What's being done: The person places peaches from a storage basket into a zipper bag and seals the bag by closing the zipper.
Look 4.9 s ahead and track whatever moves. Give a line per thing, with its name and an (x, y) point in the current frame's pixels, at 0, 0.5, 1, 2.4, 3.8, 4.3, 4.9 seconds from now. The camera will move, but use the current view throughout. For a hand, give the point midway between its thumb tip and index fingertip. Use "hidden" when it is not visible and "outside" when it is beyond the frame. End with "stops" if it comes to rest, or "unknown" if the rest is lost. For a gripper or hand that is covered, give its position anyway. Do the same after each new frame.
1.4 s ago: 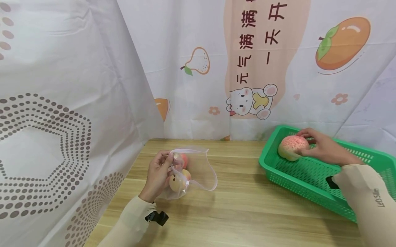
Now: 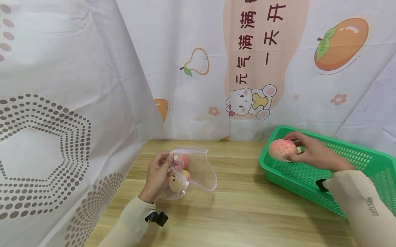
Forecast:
speckled pink and cream peach: (283, 150) (279, 151) (274, 151) (261, 156) (243, 163) (235, 167) (228, 170)
right hand: (286, 149) (281, 151) (276, 151) (261, 157) (244, 165) (236, 168) (229, 172)

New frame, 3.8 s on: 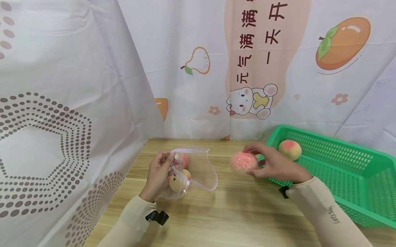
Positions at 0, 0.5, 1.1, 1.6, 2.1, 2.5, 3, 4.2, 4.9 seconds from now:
speckled pink and cream peach: (244, 163) (236, 166) (229, 169) (224, 172) (220, 174) (217, 175) (215, 175) (200, 183) (200, 183)
left hand: (171, 155) (171, 155) (171, 156) (172, 157) (172, 157) (172, 157) (172, 157) (175, 154) (181, 159)
right hand: (245, 164) (237, 167) (229, 172) (224, 174) (220, 176) (217, 177) (214, 178) (218, 167) (234, 159)

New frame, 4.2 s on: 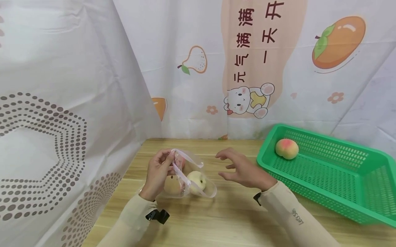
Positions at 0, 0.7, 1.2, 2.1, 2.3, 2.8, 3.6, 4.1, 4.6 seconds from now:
left hand: (173, 154) (178, 159) (182, 163) (185, 166) (186, 166) (187, 167) stops
right hand: (215, 167) (232, 158) (250, 150) (267, 143) (272, 140) (283, 137) (288, 138) (289, 139) (289, 142)

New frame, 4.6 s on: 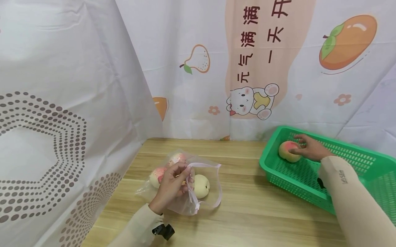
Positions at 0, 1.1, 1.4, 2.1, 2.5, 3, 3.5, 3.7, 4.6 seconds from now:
yellow peach with red blush: (290, 151) (289, 156) (289, 155) (295, 150) (295, 147) (291, 145) (285, 147) (283, 149) (273, 156)
right hand: (293, 144) (290, 153) (290, 152) (296, 147) (296, 144) (292, 143) (287, 146) (283, 148) (271, 156)

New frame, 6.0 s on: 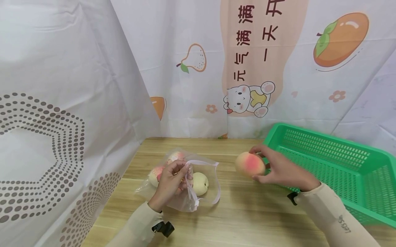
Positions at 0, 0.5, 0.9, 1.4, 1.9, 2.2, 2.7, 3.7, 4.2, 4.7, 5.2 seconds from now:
yellow peach with red blush: (251, 165) (246, 168) (241, 172) (234, 177) (228, 181) (224, 186) (220, 189) (217, 189) (213, 192) (209, 190) (206, 188)
right hand: (250, 167) (246, 170) (241, 175) (235, 180) (228, 185) (224, 190) (220, 192) (216, 193) (212, 196) (206, 194) (203, 192)

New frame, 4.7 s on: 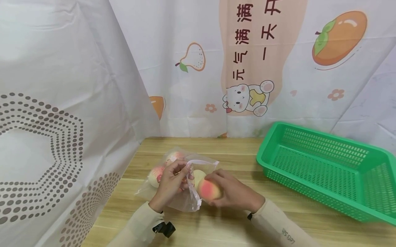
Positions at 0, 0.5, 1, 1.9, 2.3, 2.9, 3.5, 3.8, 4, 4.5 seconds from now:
left hand: (189, 169) (191, 168) (192, 170) (194, 172) (194, 173) (197, 180) (203, 210) (205, 221) (205, 226) (201, 221)
right hand: (206, 194) (202, 191) (205, 195) (205, 194) (211, 189) (218, 182) (224, 173) (225, 169) (224, 167) (223, 165)

